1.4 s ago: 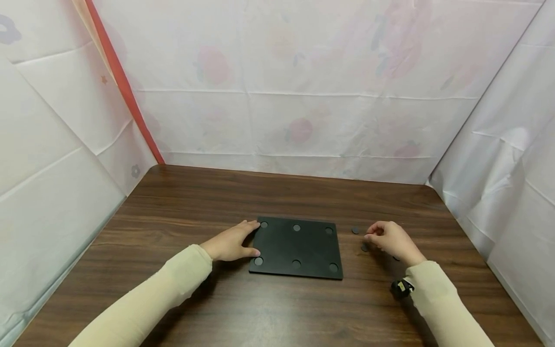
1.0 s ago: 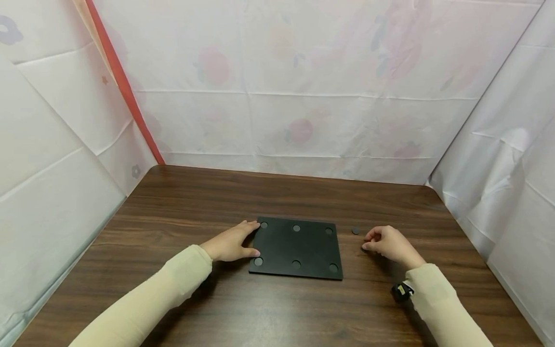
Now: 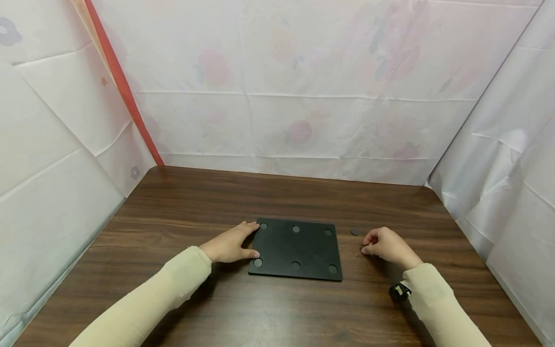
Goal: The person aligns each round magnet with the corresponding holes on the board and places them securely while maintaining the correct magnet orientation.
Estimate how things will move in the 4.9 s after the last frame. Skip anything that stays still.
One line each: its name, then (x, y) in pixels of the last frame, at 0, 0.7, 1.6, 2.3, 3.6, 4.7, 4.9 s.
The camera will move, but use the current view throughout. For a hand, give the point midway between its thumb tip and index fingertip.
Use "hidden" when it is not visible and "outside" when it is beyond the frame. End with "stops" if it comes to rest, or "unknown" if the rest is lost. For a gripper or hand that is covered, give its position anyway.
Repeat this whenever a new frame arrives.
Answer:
round dark gray magnet: (362, 250) (363, 250) (359, 243) (337, 241) (297, 261) (295, 266) (295, 266)
right hand: (357, 251) (359, 249) (355, 243) (333, 241) (293, 260) (289, 264) (289, 266)

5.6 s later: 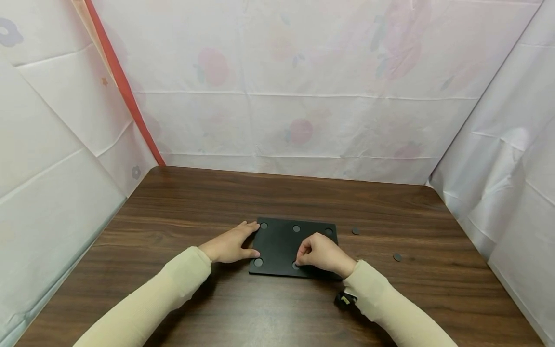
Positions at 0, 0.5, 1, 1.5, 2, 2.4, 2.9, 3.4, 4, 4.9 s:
right hand: (291, 265) (309, 238) (340, 217) (354, 216) (355, 223) (352, 228) (349, 231) stops

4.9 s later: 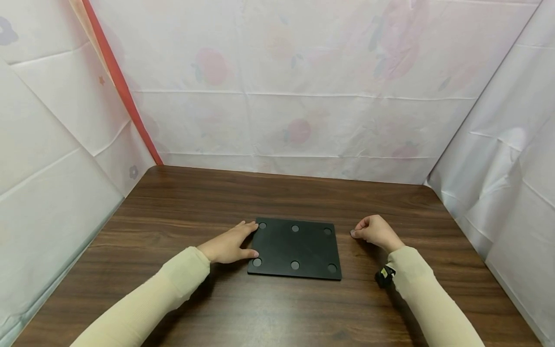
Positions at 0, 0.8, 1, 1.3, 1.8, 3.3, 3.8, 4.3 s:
round dark gray magnet: (353, 232) (353, 232) (353, 233) (352, 224) (337, 219) (327, 230) stops
right hand: (347, 235) (349, 233) (349, 231) (346, 225) (332, 221) (323, 231) stops

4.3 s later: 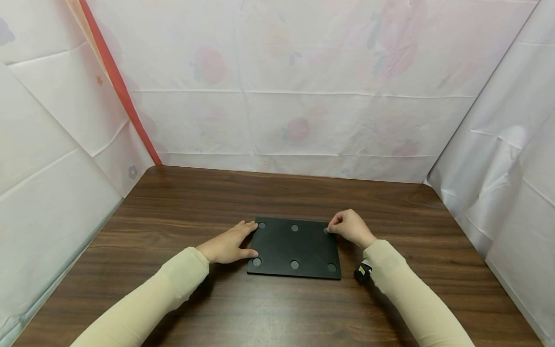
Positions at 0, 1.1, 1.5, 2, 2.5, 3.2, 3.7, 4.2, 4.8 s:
round dark gray magnet: hidden (395, 256) (395, 256) (395, 256) (395, 256) (395, 254) (395, 256) (393, 254) (390, 243)
right hand: (322, 231) (355, 222) (383, 229) (392, 241) (384, 252) (386, 256) (390, 259) (388, 255) (384, 244)

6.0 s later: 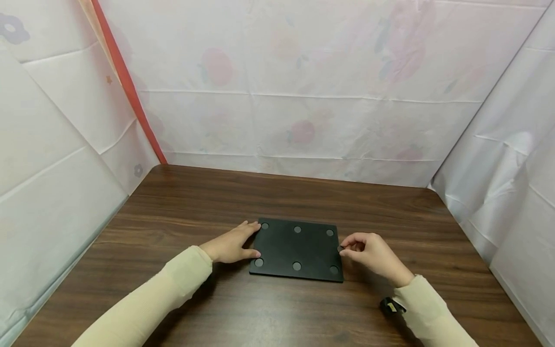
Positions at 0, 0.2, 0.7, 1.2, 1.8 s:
round dark gray magnet: (340, 249) (335, 256) (334, 268) (334, 269) hidden
right hand: (334, 252) (329, 259) (328, 271) (329, 271) unknown

